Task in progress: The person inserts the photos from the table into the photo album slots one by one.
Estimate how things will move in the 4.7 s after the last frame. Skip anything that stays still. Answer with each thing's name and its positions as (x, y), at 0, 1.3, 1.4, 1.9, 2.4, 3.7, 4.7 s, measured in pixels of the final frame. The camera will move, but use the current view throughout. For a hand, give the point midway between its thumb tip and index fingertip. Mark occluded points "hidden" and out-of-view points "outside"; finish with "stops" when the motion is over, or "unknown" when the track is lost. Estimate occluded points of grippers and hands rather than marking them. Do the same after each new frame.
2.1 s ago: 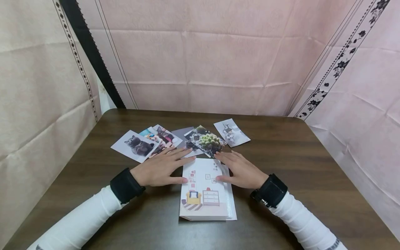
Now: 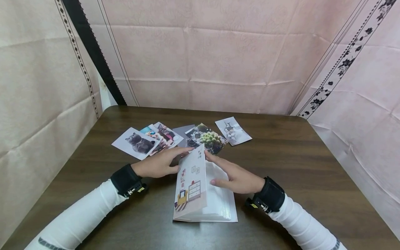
white photo album: (202, 190) (186, 189) (184, 189) (181, 189) stops
left hand: (186, 159) (164, 146) (163, 148) (158, 159) (166, 167) (138, 136) (123, 139)
right hand: (207, 166) (209, 181) stops

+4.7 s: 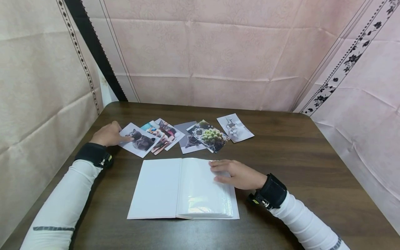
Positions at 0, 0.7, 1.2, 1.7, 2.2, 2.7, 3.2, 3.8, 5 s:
gray cat photo: (138, 140) (137, 134) (138, 127) (157, 130) (173, 133) (183, 134) (183, 136) (184, 137) (185, 140)
left hand: (124, 135) (126, 121) (127, 113) (147, 115) (164, 118) (174, 119) (174, 121) (175, 121) (177, 124)
right hand: (211, 175) (209, 167) (208, 166) (206, 165) (205, 162) (204, 161) (204, 161) (206, 166) (209, 167)

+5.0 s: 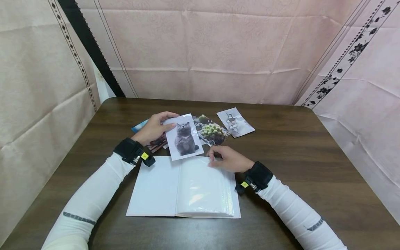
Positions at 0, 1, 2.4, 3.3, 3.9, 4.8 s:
gray cat photo: (183, 137) (186, 133) (192, 131) (194, 131) (192, 136) (193, 140)
left hand: (175, 120) (174, 117) (176, 123) (178, 122) (180, 124) (182, 126)
right hand: (209, 164) (207, 160) (207, 158) (207, 157) (208, 156) (210, 150)

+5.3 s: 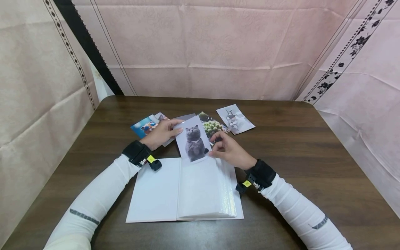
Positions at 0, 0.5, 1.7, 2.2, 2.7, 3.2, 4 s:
gray cat photo: (194, 141) (195, 143) (197, 151) (197, 154) (198, 157) (198, 158) (198, 163)
left hand: (182, 126) (184, 127) (188, 133) (189, 135) (190, 138) (192, 137) (193, 140)

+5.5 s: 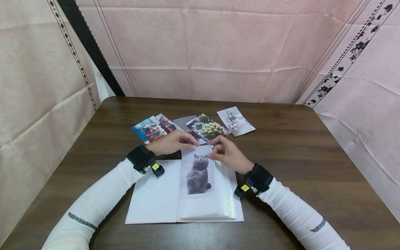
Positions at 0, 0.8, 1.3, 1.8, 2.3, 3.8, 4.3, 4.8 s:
gray cat photo: (198, 172) (198, 177) (198, 181) (199, 183) (198, 184) (189, 180) hidden hidden
left hand: (195, 147) (196, 150) (196, 152) (198, 155) (198, 156) (189, 149) (181, 146) (174, 146)
right hand: (208, 150) (208, 153) (207, 155) (207, 155) (206, 152) (203, 160) stops

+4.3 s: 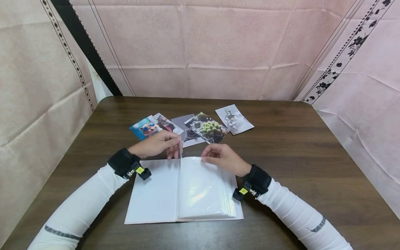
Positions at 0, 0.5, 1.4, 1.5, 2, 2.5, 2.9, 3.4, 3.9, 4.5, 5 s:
white photo album: (182, 190) (182, 190) (183, 190) (183, 190) (184, 189) (191, 187) (196, 185) stops
left hand: (179, 145) (172, 146) (168, 160) (169, 161) (169, 162) (173, 162) (176, 161) stops
right hand: (201, 159) (201, 161) (203, 162) (203, 161) (204, 159) (210, 155) (215, 153) (229, 141) (245, 129) (249, 129) (246, 133)

